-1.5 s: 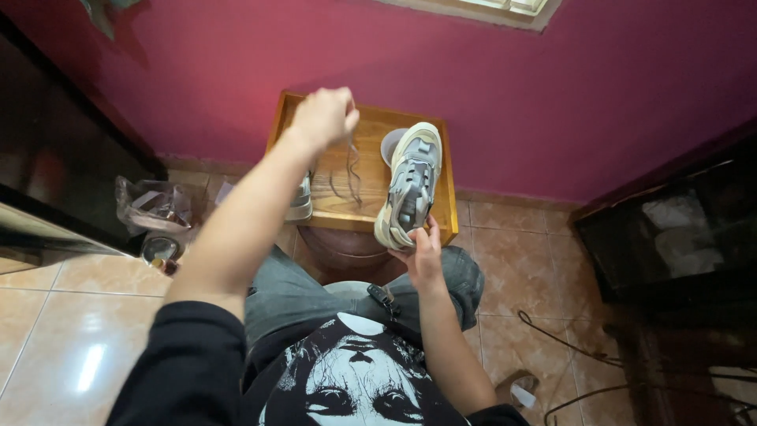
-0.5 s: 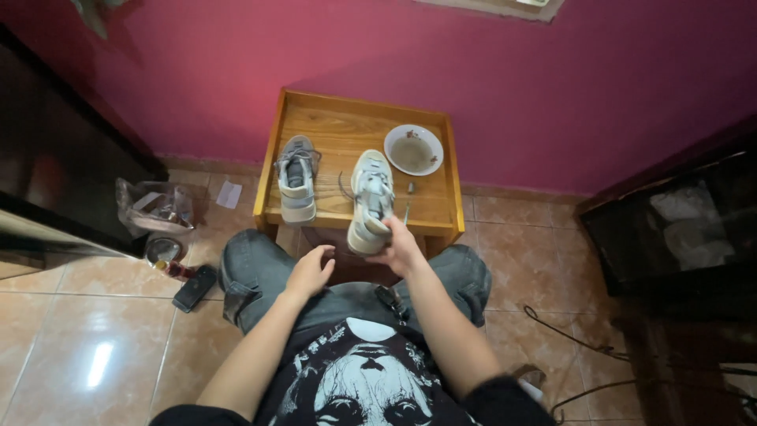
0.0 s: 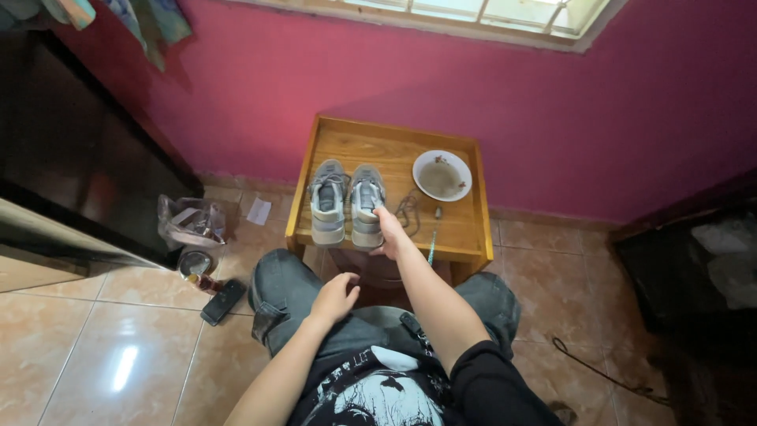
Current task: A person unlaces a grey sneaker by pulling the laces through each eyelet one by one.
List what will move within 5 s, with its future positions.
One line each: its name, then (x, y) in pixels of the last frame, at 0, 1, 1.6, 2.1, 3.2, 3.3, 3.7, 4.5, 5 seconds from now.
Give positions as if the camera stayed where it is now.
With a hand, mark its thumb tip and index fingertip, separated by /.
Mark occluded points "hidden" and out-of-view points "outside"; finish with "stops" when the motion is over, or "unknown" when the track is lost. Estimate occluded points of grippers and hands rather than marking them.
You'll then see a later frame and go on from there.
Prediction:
grey sneaker with cream sole: (367, 205) (391, 269) stops
grey sneaker with cream sole: (328, 201) (325, 198) (349, 199) (440, 202) (432, 251) (432, 250) (447, 246) (439, 236) (430, 240)
grey shoelace: (328, 182) (323, 181) (344, 179) (437, 192) (433, 237) (424, 231) (400, 247) (447, 219) (438, 224)
left hand: (357, 287)/(357, 278) (323, 236)/(321, 217) (356, 254)/(352, 250) (418, 286)/(425, 273) (385, 216)/(397, 211) (366, 206)/(377, 197) (304, 198)/(313, 183) (429, 245)/(434, 238) (420, 237)/(423, 234)
right hand: (370, 207)/(378, 212) (408, 275)/(406, 292) (391, 247)/(399, 226) (415, 236)/(449, 203) (431, 284)/(435, 246) (435, 282)/(439, 246) (439, 279)/(449, 241) (433, 276)/(459, 231) (429, 269)/(451, 227)

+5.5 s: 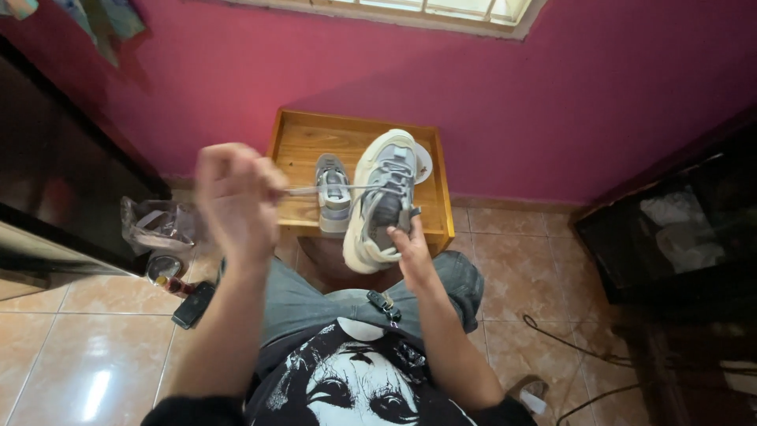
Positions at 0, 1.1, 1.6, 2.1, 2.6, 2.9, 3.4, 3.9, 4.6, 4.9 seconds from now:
grey sneaker with cream sole: (382, 201) (359, 196) (359, 198) (368, 202) (368, 203) (369, 203) (366, 204) (368, 207) (363, 206) (357, 200)
grey shoelace: (361, 187) (359, 193) (362, 204) (365, 216) (364, 219) (362, 220) (359, 218) (360, 224) (357, 223) (351, 219)
left hand: (241, 156)/(252, 158) (349, 251)/(327, 199) (350, 256)/(325, 199) (353, 256)/(329, 198) (350, 257)/(326, 198) (351, 256)/(328, 200) (353, 260)/(328, 201) (350, 261)/(328, 202) (346, 263)/(323, 205) (341, 260)/(319, 202)
right hand: (388, 230)/(406, 203) (354, 256)/(384, 203) (376, 248)/(379, 217) (382, 248)/(383, 222) (392, 244)/(391, 222) (509, 321)/(554, 297) (616, 374)/(660, 352) (601, 342)/(623, 319) (627, 336)/(640, 330) (630, 280)/(643, 277)

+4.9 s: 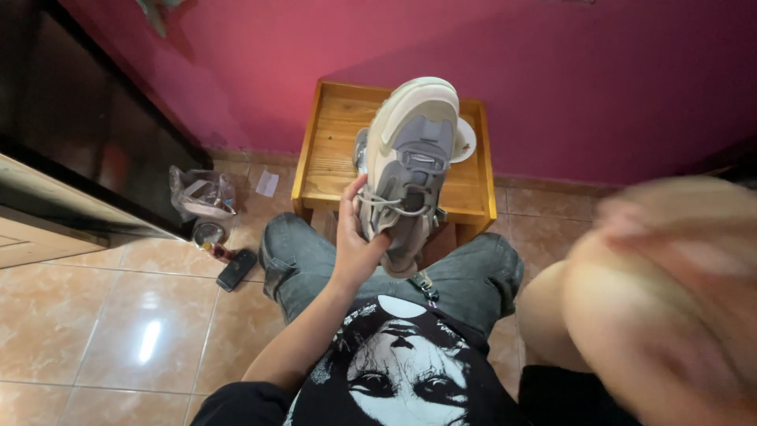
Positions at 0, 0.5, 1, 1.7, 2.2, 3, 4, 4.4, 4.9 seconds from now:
grey sneaker with cream sole: (407, 175) (402, 167) (397, 164) (398, 164) (397, 162) (397, 169) (383, 170) stops
grey shoelace: (400, 195) (398, 192) (398, 184) (394, 174) (389, 174) (401, 167) (377, 166) stops
left hand: (388, 237)/(367, 177) (388, 234)/(358, 171) (379, 232)/(355, 168) (384, 225)/(354, 162) (378, 223)/(330, 162) (377, 219)/(327, 162) (372, 212)/(339, 176) (369, 209)/(341, 175) (367, 206)/(339, 170)
right hand: (716, 274)/(737, 273) (428, 186)/(421, 180) (421, 163)/(426, 168) (414, 151)/(416, 149) (411, 147)/(411, 150) (430, 126)/(424, 127) (391, 146)/(381, 133) (386, 147)/(389, 145) (403, 142)/(377, 138)

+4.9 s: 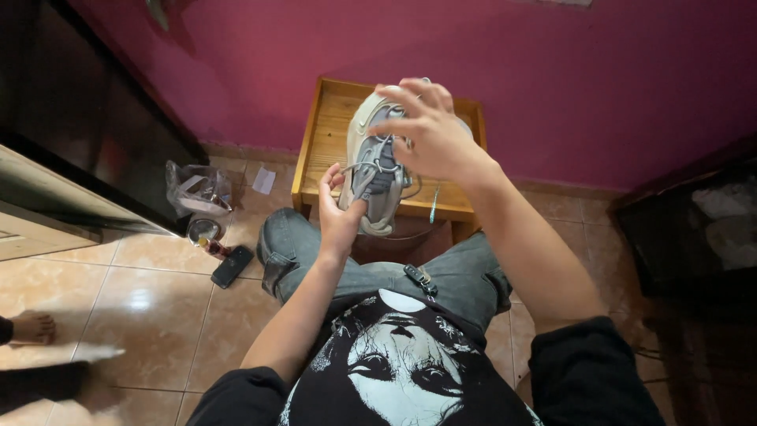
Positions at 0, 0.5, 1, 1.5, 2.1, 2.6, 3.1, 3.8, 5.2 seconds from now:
grey sneaker with cream sole: (378, 162) (389, 166) (378, 159) (376, 156) (382, 156) (383, 156) (387, 157) (392, 164) (394, 160)
grey shoelace: (376, 157) (396, 151) (382, 162) (379, 167) (385, 164) (382, 165) (386, 163) (391, 169) (404, 148)
left hand: (365, 200)/(338, 165) (372, 209)/(349, 168) (367, 204)/(341, 169) (368, 201)/(339, 165) (370, 206)/(343, 167) (361, 213)/(337, 169) (367, 215)/(342, 165) (374, 212)/(348, 165) (375, 213)/(347, 169)
right hand: (401, 138)/(376, 134) (407, 102)/(407, 101) (383, 151)/(373, 135) (395, 158)/(409, 158) (415, 166)/(408, 157) (398, 172)/(401, 168) (414, 164)/(405, 161) (412, 166)/(413, 163) (435, 127)/(438, 130)

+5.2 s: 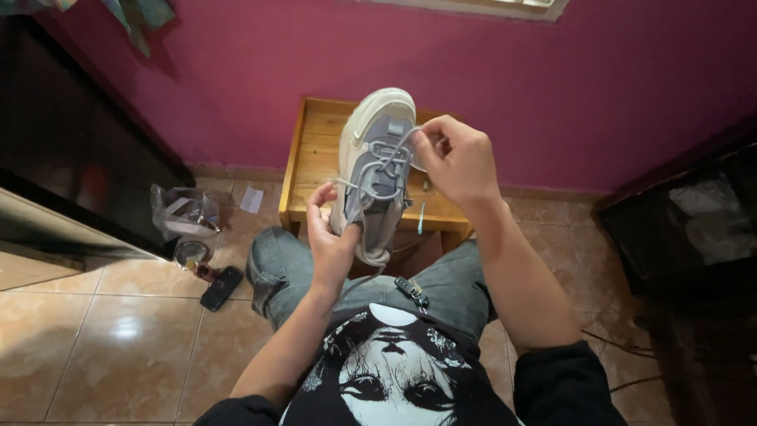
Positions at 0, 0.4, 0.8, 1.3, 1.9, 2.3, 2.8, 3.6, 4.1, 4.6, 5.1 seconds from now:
grey shoelace: (384, 164) (383, 166) (384, 165) (385, 163) (382, 150) (385, 154) (410, 127) (383, 174) (384, 165) (388, 153) (398, 137)
right hand: (413, 143)/(416, 146) (402, 156)/(406, 162) (417, 143)/(418, 142) (397, 170)/(404, 169) (393, 153)/(422, 144) (391, 169)/(397, 176) (492, 110)/(499, 122) (395, 173)/(396, 163) (392, 154)/(382, 129) (424, 116)/(418, 91) (440, 91)/(439, 85)

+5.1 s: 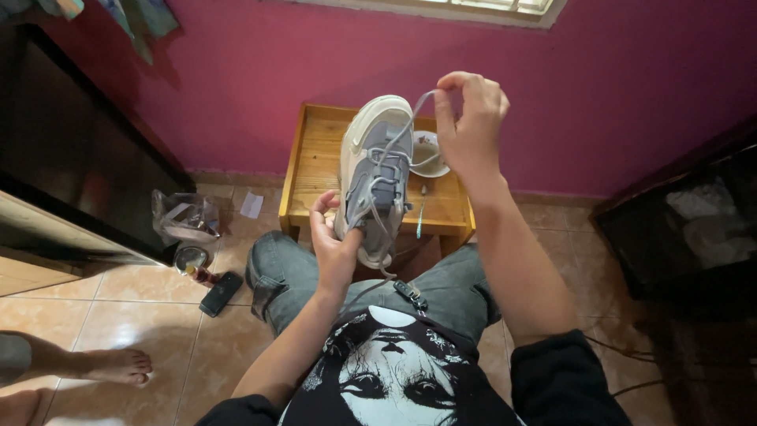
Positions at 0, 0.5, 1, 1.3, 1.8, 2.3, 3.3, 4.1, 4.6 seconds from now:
grey sneaker with cream sole: (376, 181) (376, 183) (362, 174) (359, 174) (368, 176) stops
grey shoelace: (396, 140) (390, 151) (397, 158) (376, 182) (380, 156) (384, 148) (384, 142) (403, 138) (418, 150)
right hand: (437, 95)/(436, 89) (407, 115)/(405, 117) (431, 117)/(434, 108) (395, 180)/(383, 153) (389, 158)/(393, 157) (400, 163)/(415, 137) (402, 147)/(415, 148) (399, 142)/(412, 156) (395, 159)/(415, 165)

